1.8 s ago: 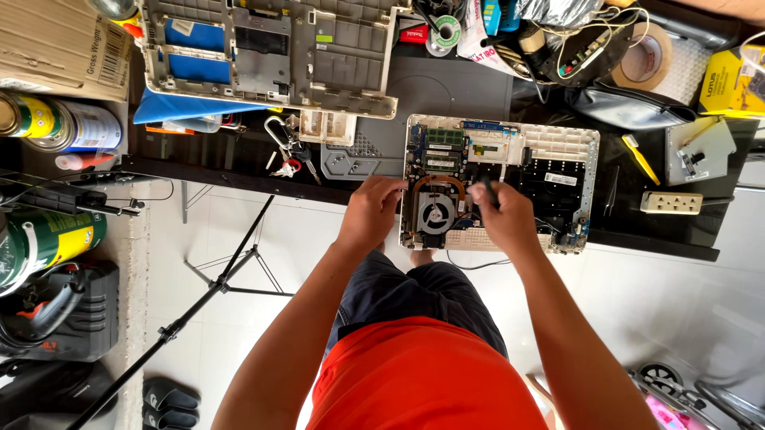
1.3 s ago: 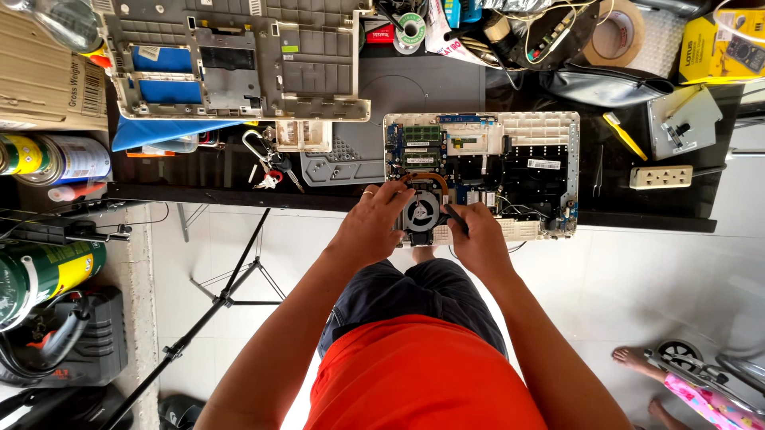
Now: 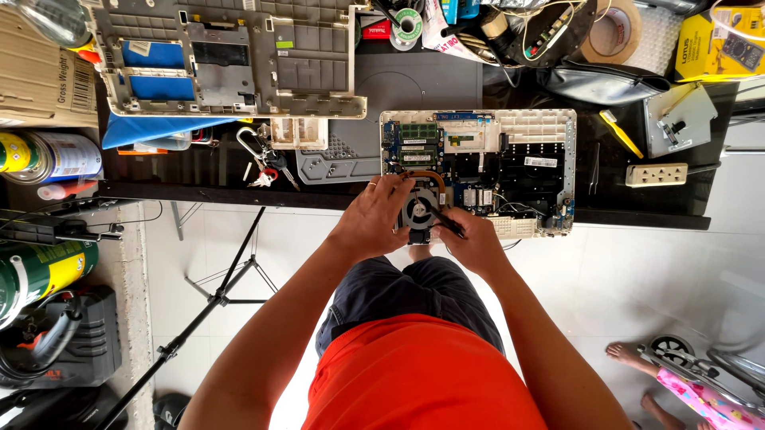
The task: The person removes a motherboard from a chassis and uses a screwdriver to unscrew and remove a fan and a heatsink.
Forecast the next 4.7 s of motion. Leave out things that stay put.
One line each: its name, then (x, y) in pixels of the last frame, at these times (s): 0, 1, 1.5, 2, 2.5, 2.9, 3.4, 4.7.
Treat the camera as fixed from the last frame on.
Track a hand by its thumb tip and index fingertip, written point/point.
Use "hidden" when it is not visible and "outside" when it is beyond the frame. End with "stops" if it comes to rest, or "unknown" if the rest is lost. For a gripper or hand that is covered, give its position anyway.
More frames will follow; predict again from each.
grey laptop cooling fan: (420, 209) (410, 199) (336, 159) (549, 183) (723, 123) (710, 111) (706, 121) (706, 121)
black-handled screwdriver: (445, 220) (459, 213) (469, 207) (569, 185) (733, 140) (624, 179) (484, 229) (459, 231)
left hand: (403, 230)/(413, 180) (406, 226)/(404, 182) (335, 180)/(311, 148) (499, 225)/(491, 156) (374, 235)/(371, 210) (375, 227)/(372, 213) (395, 218)/(399, 204) (439, 243)/(444, 222)
right hand: (438, 230)/(435, 222) (445, 223)/(452, 202) (457, 218)/(461, 200) (538, 182)/(545, 172) (706, 143)/(707, 138) (693, 131)/(699, 134) (470, 231)/(471, 221) (449, 238)/(450, 221)

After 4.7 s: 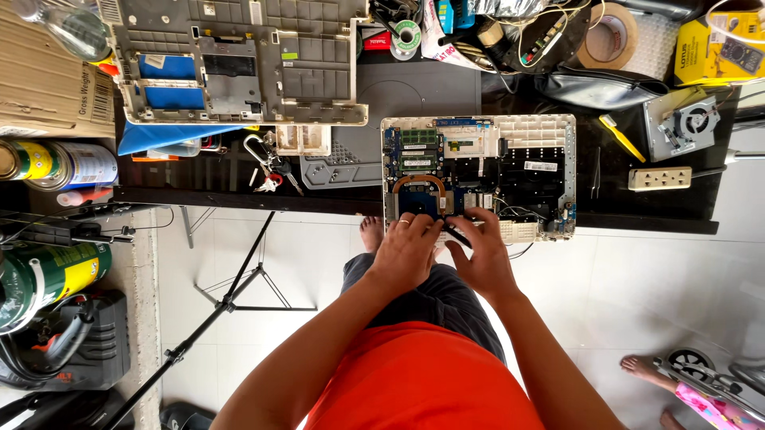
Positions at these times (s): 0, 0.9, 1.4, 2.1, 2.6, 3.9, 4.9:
black-handled screwdriver: (458, 235) (493, 207) (486, 212) (472, 215) (469, 218) (473, 213) (483, 199)
left hand: (438, 247)/(443, 226) (443, 260)/(455, 219) (443, 258)/(457, 232) stops
right hand: (449, 242)/(449, 226) (484, 211)/(496, 192) (480, 216)/(490, 199) (461, 218)/(468, 201) (472, 219)/(462, 202) (473, 215)/(473, 201) (487, 203)/(485, 184)

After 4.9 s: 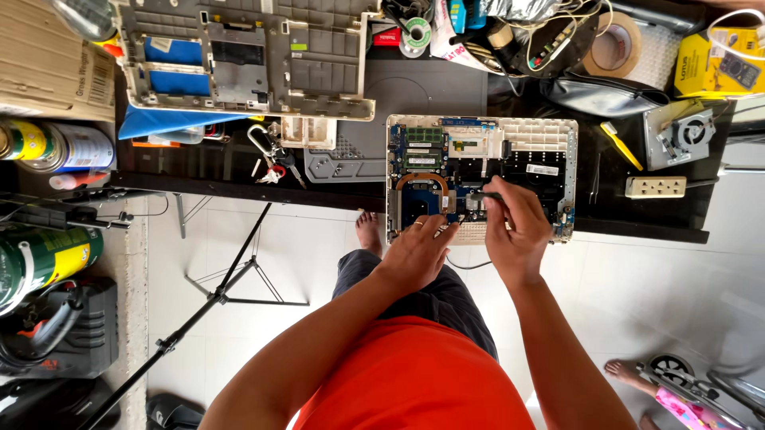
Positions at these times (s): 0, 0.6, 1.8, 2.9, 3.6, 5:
black-handled screwdriver: (488, 196) (474, 188) hidden (451, 189) (455, 191) (463, 179)
left hand: (444, 252)/(457, 230) (440, 257)/(455, 229) (441, 258)/(455, 230) (438, 256)/(458, 229) (439, 256)/(457, 228) (427, 213)/(434, 194)
right hand: (491, 200)/(490, 181) (471, 190)/(474, 172) (442, 196)/(428, 185) (453, 189)/(447, 173) (458, 193)/(454, 175) (462, 180)/(465, 159)

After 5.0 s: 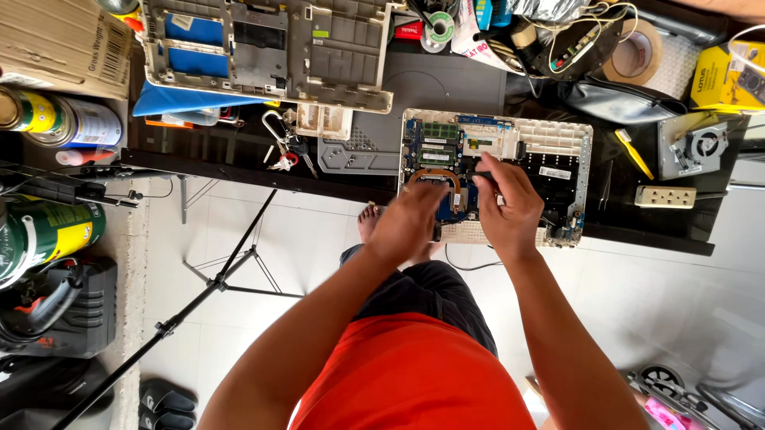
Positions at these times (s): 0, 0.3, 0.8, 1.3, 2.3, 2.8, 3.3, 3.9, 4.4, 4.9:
black-handled screwdriver: (482, 176) (477, 175) (473, 173) (467, 170) (468, 177) (469, 177) (461, 179) hidden hidden hidden
left hand: (441, 209)/(449, 189) (424, 185)/(458, 168) (427, 186)/(457, 174) (458, 177)/(468, 173) (464, 181)/(460, 180) (459, 181)/(457, 180) (466, 185)/(452, 181) (455, 172)/(459, 177) (458, 162)/(464, 163) (454, 162)/(463, 163)
right hand: (480, 177)/(486, 155) (477, 176)/(480, 153) (474, 175)/(475, 155) (469, 173)/(470, 157) (464, 181)/(467, 159) (465, 179)/(463, 161) (466, 175)/(471, 177) (476, 171)/(469, 176) (476, 162)/(476, 154) (469, 160)/(474, 159)

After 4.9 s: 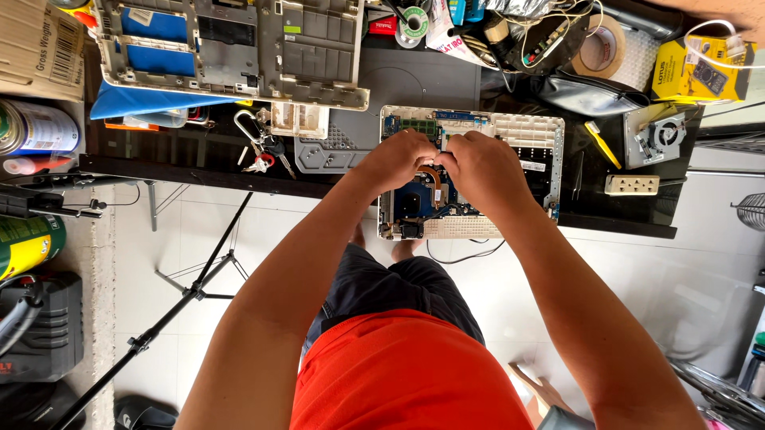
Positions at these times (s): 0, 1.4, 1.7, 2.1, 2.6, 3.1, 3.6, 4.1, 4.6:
left hand: (431, 156)/(440, 156) (442, 159)/(442, 162) (440, 163)/(438, 156) (403, 168)/(430, 127) (402, 149)/(422, 133) (414, 153)/(432, 142) (435, 159)/(439, 160) (398, 154)/(427, 146) (391, 159)/(415, 151)
right hand: (446, 152)/(451, 151) (447, 147)/(463, 156) (446, 150)/(465, 153) (440, 159)/(450, 156) (445, 152)/(465, 160) (439, 162)/(439, 157) (447, 155)/(455, 150) (437, 150)/(438, 149) (422, 151)/(424, 147)

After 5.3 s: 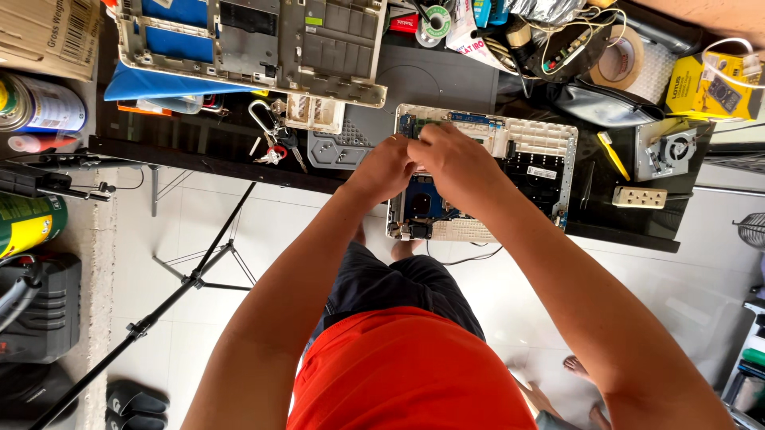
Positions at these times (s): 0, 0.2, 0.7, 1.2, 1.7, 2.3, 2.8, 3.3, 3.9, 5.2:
left hand: (415, 160)/(429, 158) (422, 158)/(436, 150) (430, 157)/(425, 157) (426, 158)/(428, 157) (419, 163)/(420, 152) (416, 158)/(419, 163) (413, 164)/(420, 174) (412, 167)/(416, 180) (427, 171)/(431, 174) (428, 175)/(418, 176)
right hand: (419, 160)/(418, 151) (423, 146)/(452, 154) (430, 146)/(449, 160) (426, 149)/(445, 154) (433, 151)/(434, 146) (442, 161)/(434, 157) (440, 170)/(438, 161) (421, 175)/(450, 178) (423, 175)/(429, 171) (430, 169)/(435, 164)

